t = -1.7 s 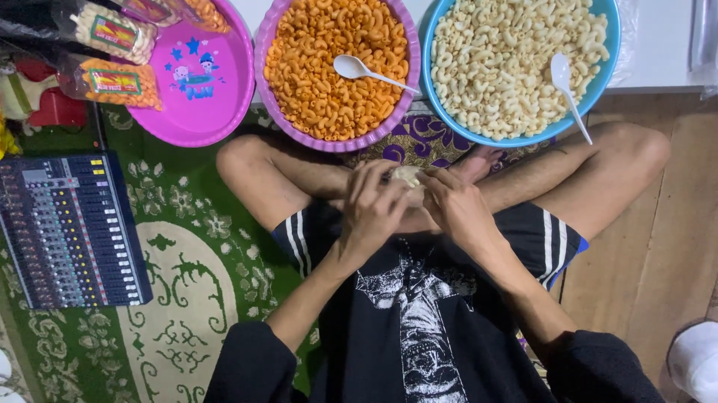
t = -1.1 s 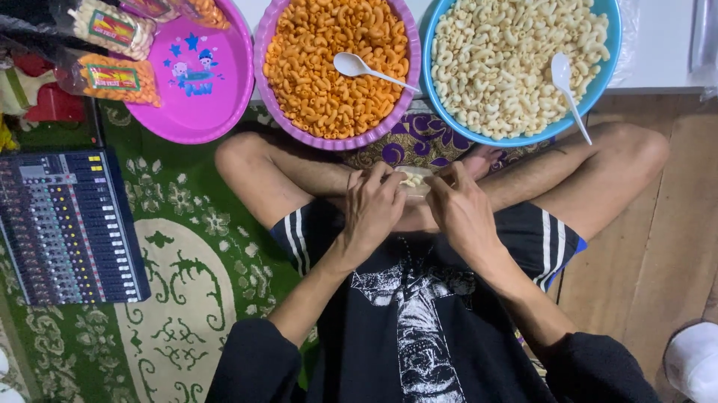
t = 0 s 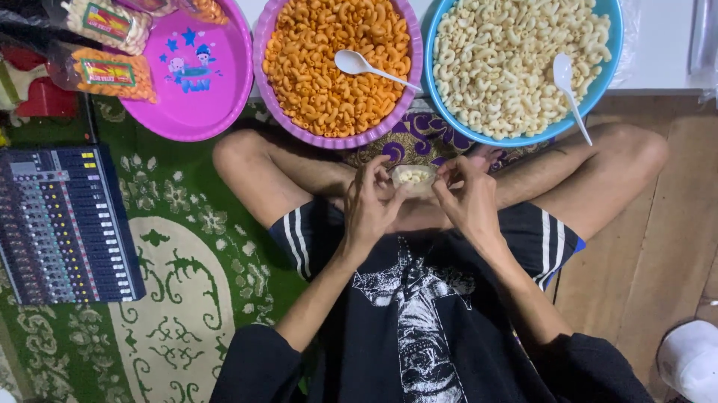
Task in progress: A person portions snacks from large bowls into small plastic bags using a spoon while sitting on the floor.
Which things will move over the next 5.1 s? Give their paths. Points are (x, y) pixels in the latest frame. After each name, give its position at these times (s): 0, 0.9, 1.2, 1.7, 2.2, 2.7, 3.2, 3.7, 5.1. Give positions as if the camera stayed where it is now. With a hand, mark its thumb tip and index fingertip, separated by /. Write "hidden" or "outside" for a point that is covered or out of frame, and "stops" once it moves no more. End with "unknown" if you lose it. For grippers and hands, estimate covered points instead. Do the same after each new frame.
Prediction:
small clear plastic bag of pale macaroni: (414, 179) (446, 188) (450, 185) (449, 179) (458, 129) (468, 90) (476, 81) (472, 82) (469, 108)
white plastic spoon: (571, 96) (571, 96) (571, 96) (571, 96) (571, 111) (612, 92) (630, 85) (599, 94) (625, 125)
left hand: (404, 185)/(386, 158) (447, 194)/(446, 150) (443, 196)/(447, 158) (416, 186)/(446, 146) (468, 137)/(466, 99) (470, 85)/(471, 53) (476, 70)/(469, 46) (473, 72)/(464, 50) (467, 106)/(460, 81)
right hand: (443, 180)/(442, 174) (481, 191)/(490, 166) (485, 238)/(504, 199) (499, 223)/(508, 206) (572, 144)/(593, 147) (635, 110)/(632, 116) (654, 91)/(648, 109) (633, 101)/(627, 110) (670, 135)/(667, 156)

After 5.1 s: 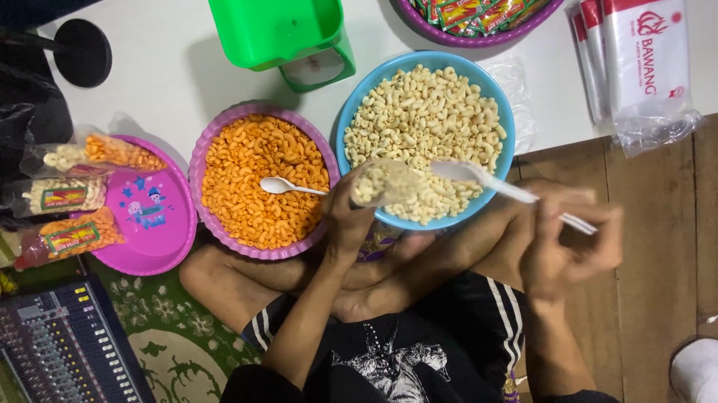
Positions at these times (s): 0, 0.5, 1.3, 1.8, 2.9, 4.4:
small clear plastic bag of pale macaroni: (384, 184) (317, 169) (320, 171) (326, 174) (419, 200) (339, 174)
white plastic spoon: (505, 188) (499, 149) (482, 154) (482, 154) (454, 210) (506, 171)
left hand: (383, 181)/(367, 166) (341, 169)/(314, 163) (347, 170)/(314, 161) (350, 163)/(324, 156) (419, 214)/(408, 181) (357, 185)/(331, 164)
right hand: (548, 190)/(556, 205) (524, 150)/(531, 162) (506, 148)/(512, 157) (508, 150)/(512, 158) (470, 225)/(480, 227) (535, 166)/(538, 175)

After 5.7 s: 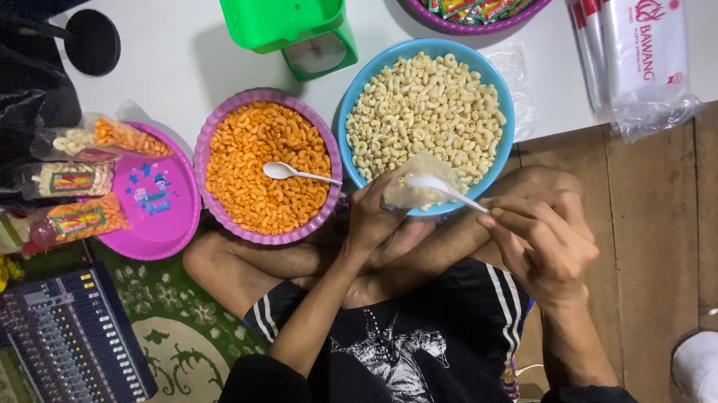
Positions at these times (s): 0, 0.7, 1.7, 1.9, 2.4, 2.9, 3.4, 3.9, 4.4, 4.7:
small clear plastic bag of pale macaroni: (420, 185) (414, 177) (314, 155) (314, 160) (316, 167) (321, 167) (323, 169) (327, 169) (336, 167) (345, 165)
white plastic spoon: (458, 195) (509, 173) (502, 161) (487, 200) (456, 206) (472, 163) (460, 208) (463, 171) (512, 165) (493, 173)
left hand: (421, 210)/(406, 168) (408, 191)/(399, 162) (341, 163)/(317, 145) (341, 169)/(316, 153) (348, 172)/(315, 163) (350, 176)/(319, 165) (356, 174)/(325, 164) (357, 176)/(325, 167) (358, 177)/(336, 165) (367, 178)/(344, 157)
right hand: (482, 214)/(497, 224) (542, 177)/(557, 186) (522, 164)/(529, 168) (511, 199)/(522, 209) (469, 200)/(479, 214) (498, 157)/(503, 170) (468, 195)/(482, 206) (482, 156)/(489, 170) (538, 163)/(548, 174) (512, 171)/(521, 182)

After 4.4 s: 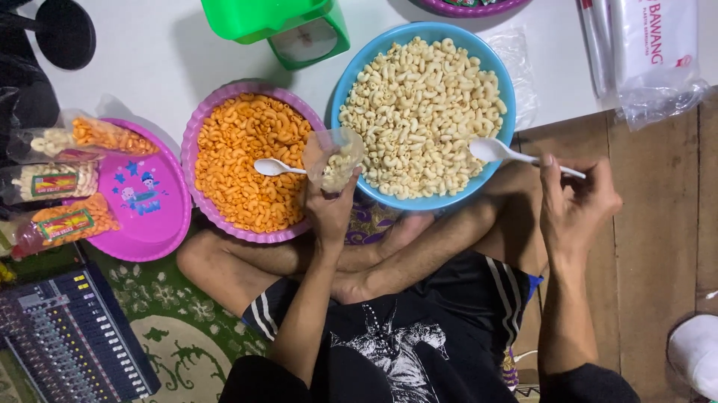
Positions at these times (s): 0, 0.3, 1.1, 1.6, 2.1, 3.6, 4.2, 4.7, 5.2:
small clear plastic bag of pale macaroni: (334, 161) (344, 159) (334, 163) (336, 166) (424, 185) (413, 186) (314, 161) (324, 163) (383, 174)
white plastic spoon: (522, 158) (502, 166) (504, 168) (506, 169) (517, 176) (493, 197) (500, 165) (494, 163) (522, 165)
left hand: (357, 171)/(334, 160) (367, 172)/(342, 152) (357, 173)/(334, 160) (359, 177)/(338, 164) (415, 207)/(405, 169) (418, 211)/(399, 173) (346, 171)/(316, 155) (358, 172)/(322, 159) (394, 192)/(374, 165)
right hand: (550, 156)/(560, 167) (521, 164)/(531, 175) (531, 166)/(540, 172) (535, 166)/(541, 177) (546, 173)/(573, 179) (517, 198)/(533, 201) (518, 161)/(527, 170) (511, 159)/(520, 168) (563, 157)/(576, 173)

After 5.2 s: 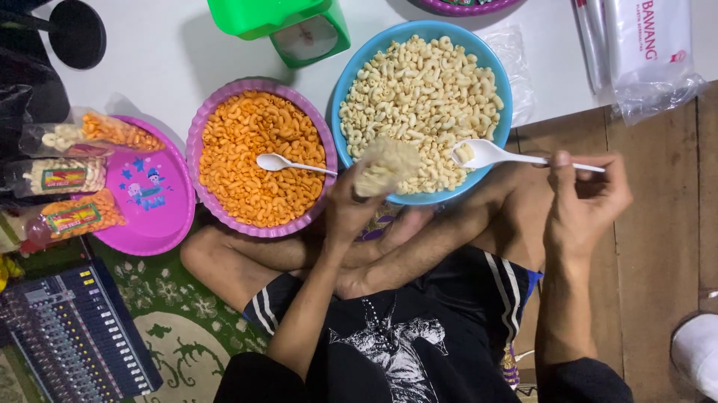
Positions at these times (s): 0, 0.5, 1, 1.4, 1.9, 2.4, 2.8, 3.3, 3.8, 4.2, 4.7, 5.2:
small clear plastic bag of pale macaroni: (383, 169) (420, 182) (386, 165) (313, 152) (319, 157) (321, 161) (321, 161) (367, 163) (432, 187) (426, 190) (369, 170) (299, 162)
white plastic spoon: (518, 158) (457, 195) (534, 163) (514, 154) (507, 151) (490, 150) (486, 157) (510, 157) (505, 199) (462, 210) (534, 154) (494, 164)
left hand: (393, 186)/(374, 159) (427, 204)/(413, 177) (400, 186)/(382, 159) (343, 164)/(318, 156) (351, 168)/(324, 155) (355, 173)/(321, 160) (357, 174)/(322, 162) (379, 186)/(358, 154) (432, 218)/(417, 178) (428, 216)/(408, 178) (390, 186)/(364, 157) (331, 170)/(305, 157)
right hand: (559, 149)/(571, 165) (479, 208)/(494, 210) (578, 162)/(593, 182) (534, 152)/(544, 164) (526, 149)/(539, 160) (511, 144)/(525, 156) (509, 151)/(518, 159) (542, 152)/(553, 160) (519, 200)/(540, 205) (478, 219)/(488, 216) (563, 153)/(574, 165) (515, 161)/(527, 181)

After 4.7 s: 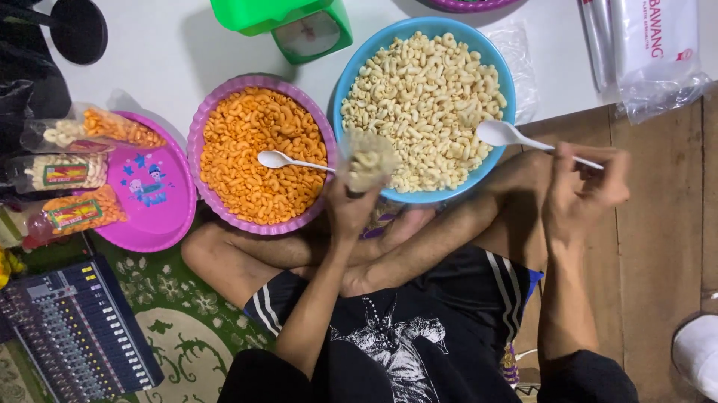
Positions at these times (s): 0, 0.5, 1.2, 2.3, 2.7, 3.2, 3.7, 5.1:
small clear plastic bag of pale macaroni: (366, 162) (295, 154) (295, 157) (298, 167) (306, 174) (300, 177) (299, 175) (305, 165)
white plastic spoon: (532, 143) (491, 155) (426, 133) (414, 123) (419, 137) (375, 129) (414, 109) (508, 172)
left hand: (387, 178)/(360, 148) (328, 162)/(301, 149) (329, 165)/(291, 154) (330, 175)/(294, 163) (331, 184)/(298, 170) (328, 184)/(291, 164) (325, 182)/(296, 168) (337, 176)/(309, 163)
right hand: (561, 142)/(572, 154) (513, 151)/(525, 171) (435, 155)/(442, 156) (425, 144)/(435, 143) (429, 152)/(437, 156) (384, 147)/(389, 142) (426, 124)/(437, 125) (532, 171)/(547, 182)

